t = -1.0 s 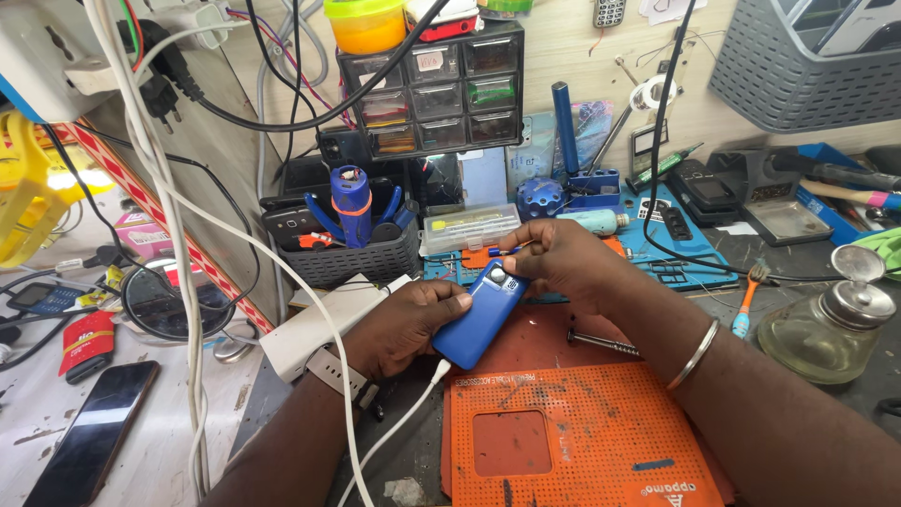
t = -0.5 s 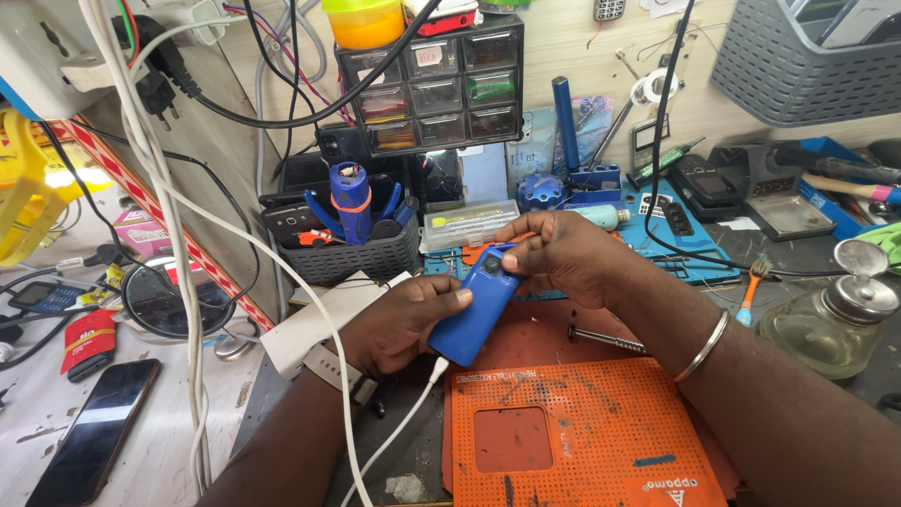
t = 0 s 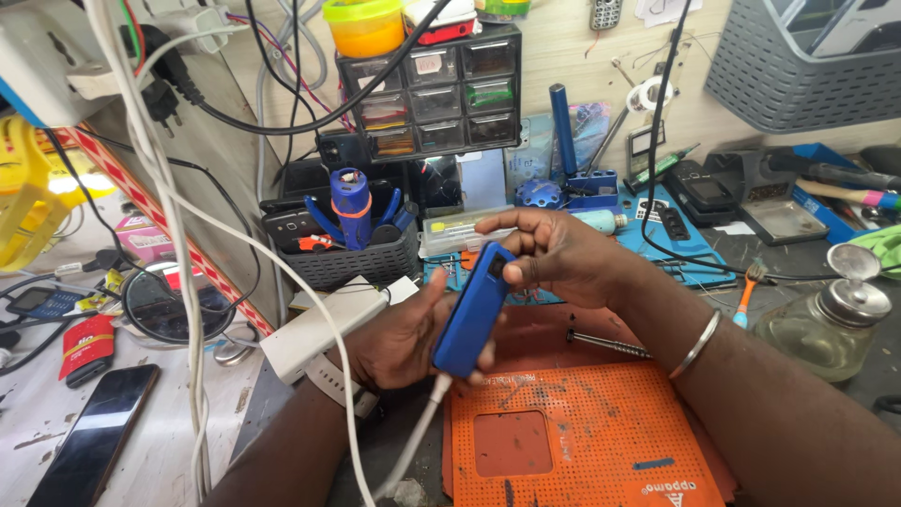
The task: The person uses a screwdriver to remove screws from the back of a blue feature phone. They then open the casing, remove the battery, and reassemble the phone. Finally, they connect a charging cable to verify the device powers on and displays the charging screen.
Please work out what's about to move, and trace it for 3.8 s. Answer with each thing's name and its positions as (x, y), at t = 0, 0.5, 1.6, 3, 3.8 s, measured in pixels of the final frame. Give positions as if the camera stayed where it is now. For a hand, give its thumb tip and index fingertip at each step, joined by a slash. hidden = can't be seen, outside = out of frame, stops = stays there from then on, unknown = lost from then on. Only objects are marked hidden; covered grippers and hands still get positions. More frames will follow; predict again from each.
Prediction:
blue feature phone: (473, 310) (457, 295) (458, 294) (440, 270) (438, 303)
blue phone back cover: (477, 310) hidden (464, 291) (448, 267) (500, 265)
white charging cable: (415, 438) (413, 426) (427, 428) (424, 417) (409, 429)
left hand: (441, 277)/(489, 313) (448, 263)/(464, 275) (465, 292)/(476, 291) (459, 271)/(439, 254) (440, 276)/(457, 283)
right hand: (506, 271)/(481, 228) (491, 259)/(485, 243) (487, 263)/(482, 231) (472, 309)/(457, 246) (536, 280)/(537, 221)

